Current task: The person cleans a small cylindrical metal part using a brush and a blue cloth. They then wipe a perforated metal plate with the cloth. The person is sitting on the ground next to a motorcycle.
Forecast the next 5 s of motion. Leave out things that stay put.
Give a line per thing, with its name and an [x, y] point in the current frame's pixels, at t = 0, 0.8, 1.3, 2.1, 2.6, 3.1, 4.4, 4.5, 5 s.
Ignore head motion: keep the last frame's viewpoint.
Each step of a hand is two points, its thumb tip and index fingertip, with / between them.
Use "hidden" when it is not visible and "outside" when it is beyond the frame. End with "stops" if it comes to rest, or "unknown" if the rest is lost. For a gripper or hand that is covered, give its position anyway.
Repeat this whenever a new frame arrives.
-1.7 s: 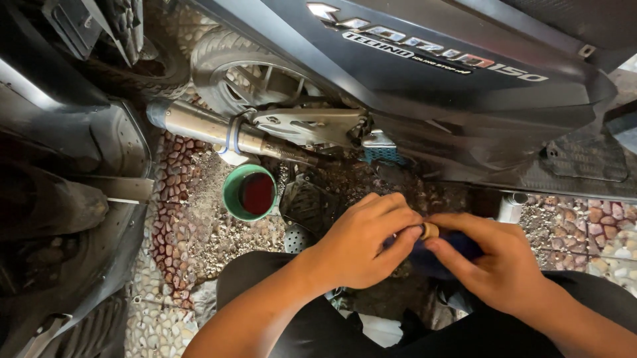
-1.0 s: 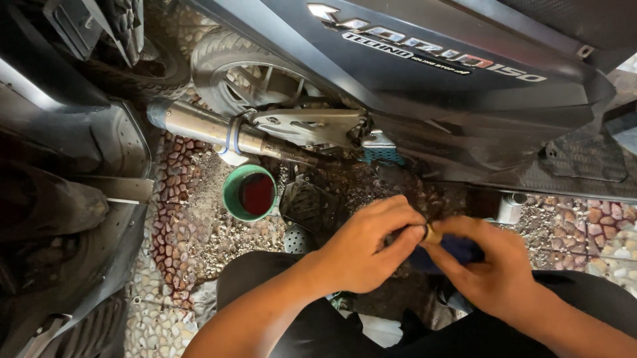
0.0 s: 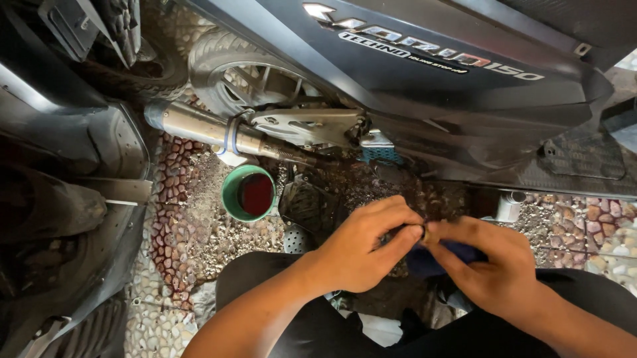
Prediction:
small brass-colored cylindrical metal part: [428, 235] [372, 169] [406, 205] [414, 212] [395, 190] hidden hidden hidden hidden
blue cloth: [445, 257] [442, 246] [444, 243] [433, 232] [405, 228] [399, 243] [376, 247] [364, 235] [369, 206]
left hand: [417, 233]/[419, 231] [368, 177]/[378, 160] [394, 208]/[417, 185] [406, 214]/[414, 202] [389, 196]/[396, 186] [361, 202]/[357, 178] [359, 229]/[359, 195] [355, 232]/[357, 194] [361, 206]/[364, 196]
right hand: [430, 243]/[436, 226] [448, 240]/[463, 209] [445, 237]/[453, 208] [422, 223]/[422, 201] [401, 198]/[402, 194] [358, 236]/[369, 225] [368, 217]/[374, 221] [367, 211]/[367, 207] [377, 200]/[374, 198]

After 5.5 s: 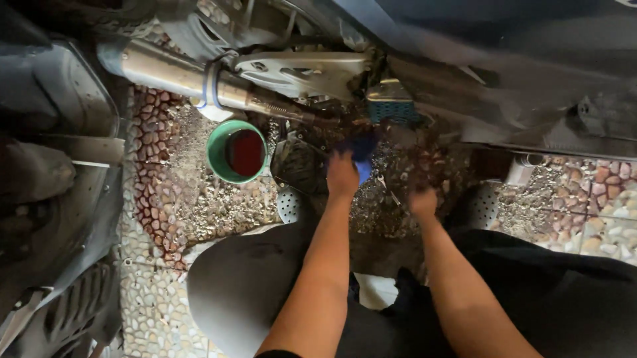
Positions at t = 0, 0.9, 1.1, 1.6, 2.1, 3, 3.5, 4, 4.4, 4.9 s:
blue cloth: [358, 155] [338, 177] stops
teal perforated metal plate: [395, 112] [395, 112] [395, 112] [385, 134] [386, 136] [390, 137] [392, 137] stops
left hand: [353, 166]/[350, 151] [370, 183]/[370, 182] [361, 167]/[361, 166] [377, 142]/[351, 121] [373, 146]/[360, 124] [375, 147]/[358, 130] [374, 148]/[361, 130] [368, 145]/[362, 134] [366, 138]/[363, 131] [364, 134]/[361, 132]
right hand: [409, 186]/[412, 184] [384, 199]/[393, 196] [388, 213]/[395, 210] [406, 158]/[422, 144] [407, 157]/[417, 142] [410, 154]/[415, 146] [417, 155]/[423, 143] [416, 153]/[427, 140] [420, 155]/[428, 149] [415, 156]/[430, 147]

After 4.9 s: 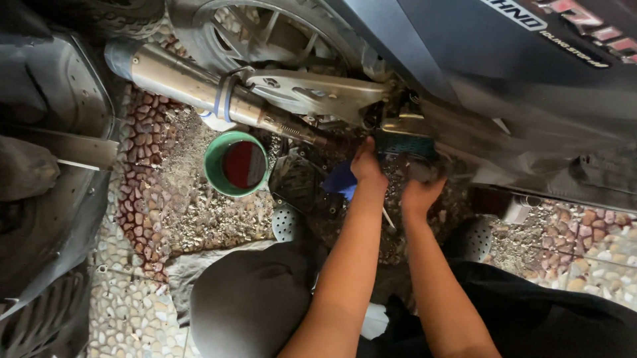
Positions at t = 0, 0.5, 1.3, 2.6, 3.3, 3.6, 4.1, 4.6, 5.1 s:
teal perforated metal plate: [406, 145] [406, 148] [409, 150] [395, 163] [444, 159] [523, 166] [525, 138] [456, 166] [481, 162]
left hand: [371, 138]/[368, 136] [371, 140]/[380, 139] [372, 141]/[375, 143] [360, 156]/[364, 156] [368, 151]/[381, 151] [400, 178]/[405, 168] [395, 167]/[405, 160] [350, 151]/[343, 104] [350, 137]/[347, 98]
right hand: [421, 164]/[436, 157] [420, 166]/[428, 158] [413, 167]/[428, 159] [412, 171]/[436, 165] [531, 180]/[528, 175] outside outside [575, 175]/[571, 190] [626, 169]/[605, 176]

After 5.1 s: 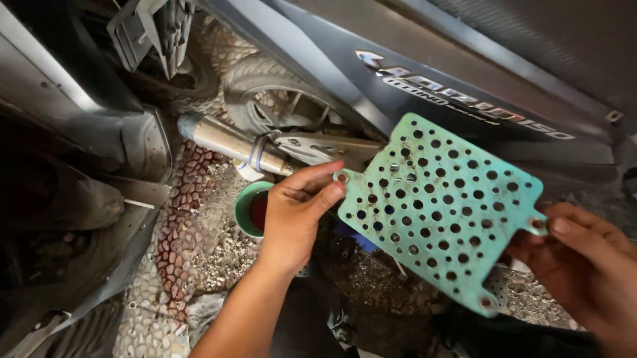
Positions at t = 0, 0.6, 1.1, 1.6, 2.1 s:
teal perforated metal plate: [440, 209] [443, 207] [438, 213] [438, 191] [449, 190]
left hand: [338, 188]/[337, 163] [350, 210]/[351, 202] [329, 186]/[331, 176] [330, 189]/[326, 174] [341, 189]/[338, 178]
right hand: [554, 216]/[541, 222] [543, 212]/[530, 210] [546, 230]/[544, 217] [536, 212]/[536, 202] [559, 217]/[575, 215]

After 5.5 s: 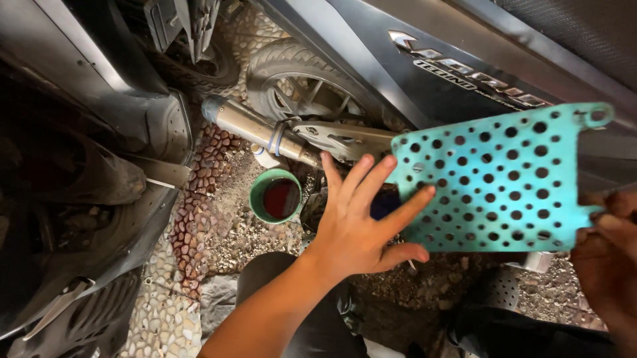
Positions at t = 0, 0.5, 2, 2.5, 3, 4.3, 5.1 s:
blue cloth: [384, 204] hidden hidden hidden [436, 281] [440, 250] [426, 285]
teal perforated metal plate: [488, 184] [439, 221] [340, 210] [343, 218] [352, 222] [384, 239] [376, 231]
left hand: [433, 260]/[433, 199] [457, 284]/[453, 189] [270, 189]/[356, 171] [276, 183]/[355, 159] [281, 180]/[365, 145] [330, 199]/[390, 183] [334, 202]/[384, 201]
right hand: [593, 222]/[608, 226] [497, 241]/[502, 232] [382, 229]/[382, 225] [377, 237]/[377, 230] [497, 265]/[489, 237] [478, 234]/[484, 213] [429, 314]/[404, 280]

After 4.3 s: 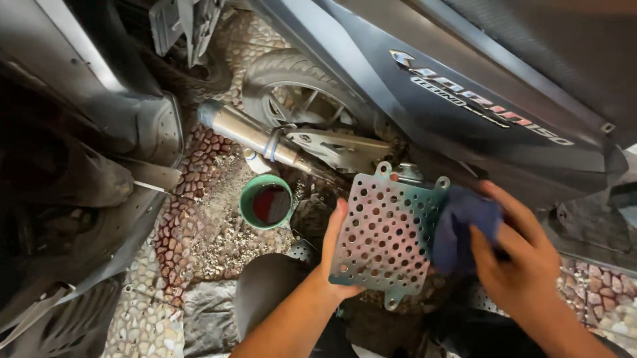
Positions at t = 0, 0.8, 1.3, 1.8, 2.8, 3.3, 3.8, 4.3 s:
blue cloth: [464, 229] [426, 274] [469, 239] [428, 278] [464, 250] [463, 241] [427, 274] [466, 241]
teal perforated metal plate: [387, 235] [378, 228] [389, 247] [361, 230] [397, 252] [403, 252] [377, 220] [403, 253]
left hand: [338, 196]/[393, 183] [340, 200]/[386, 201] [348, 202]/[396, 189] [308, 196]/[369, 171] [353, 207]/[401, 197] [358, 210]/[378, 208] [322, 193]/[348, 187] [356, 212]/[366, 208]
right hand: [473, 231]/[480, 212] [425, 307]/[402, 275] [458, 272]/[438, 238] [430, 319]/[406, 296] [443, 279]/[460, 236] [462, 279]/[458, 232] [424, 311]/[414, 267] [450, 269]/[454, 227]

